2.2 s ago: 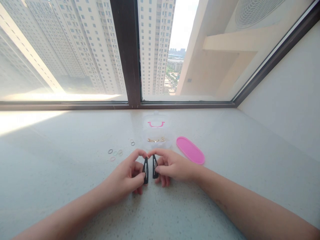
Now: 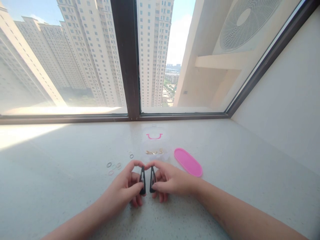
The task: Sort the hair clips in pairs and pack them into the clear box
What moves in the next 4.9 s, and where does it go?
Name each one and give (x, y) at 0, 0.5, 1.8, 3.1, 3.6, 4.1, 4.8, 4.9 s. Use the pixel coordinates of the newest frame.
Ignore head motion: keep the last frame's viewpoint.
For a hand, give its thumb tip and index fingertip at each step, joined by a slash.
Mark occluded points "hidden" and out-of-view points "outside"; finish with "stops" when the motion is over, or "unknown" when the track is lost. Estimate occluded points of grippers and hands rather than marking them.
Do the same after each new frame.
left hand: (144, 183)/(144, 169) (145, 186)/(145, 169) (146, 185)/(146, 170) (143, 190)/(147, 167) stops
right hand: (154, 189)/(144, 173) (152, 194)/(143, 174) (153, 194)/(144, 177) (152, 194)/(148, 184) (150, 190)/(147, 181) stops

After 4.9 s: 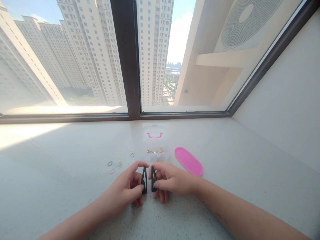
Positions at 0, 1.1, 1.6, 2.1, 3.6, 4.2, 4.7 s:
left hand: (144, 189)/(148, 167) (147, 180)/(148, 167) (148, 179)/(148, 171) (147, 186)/(149, 170) (148, 189)/(150, 167) (148, 191)/(151, 169) (149, 188)/(152, 170)

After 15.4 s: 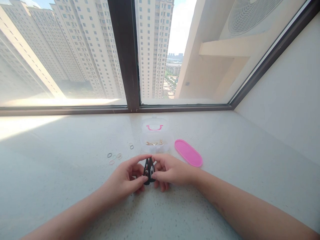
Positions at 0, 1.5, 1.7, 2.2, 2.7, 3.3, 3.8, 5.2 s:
right hand: (154, 178)/(145, 171) (152, 179)/(148, 175) (152, 179)/(147, 176) (151, 180)/(148, 177) (152, 180)/(148, 177) (152, 180)/(149, 177) (152, 181)/(149, 176) (155, 180)/(147, 172)

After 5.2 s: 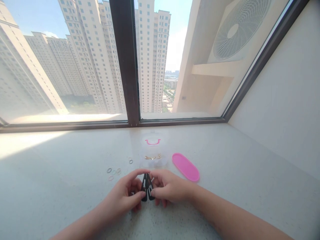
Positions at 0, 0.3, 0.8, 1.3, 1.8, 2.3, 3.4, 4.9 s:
left hand: (148, 194)/(150, 172) (147, 193)/(150, 173) (146, 185)/(148, 169) (144, 183)/(148, 167) (147, 183)/(147, 180) (147, 181)/(144, 182) (146, 190)/(146, 182) (148, 189)/(147, 181)
right hand: (154, 197)/(146, 188) (156, 196)/(146, 188) (155, 190)/(149, 192) (153, 199)/(150, 193) (155, 198)/(149, 194) (151, 191)/(147, 196) (153, 194)/(148, 195) (149, 190)/(149, 192)

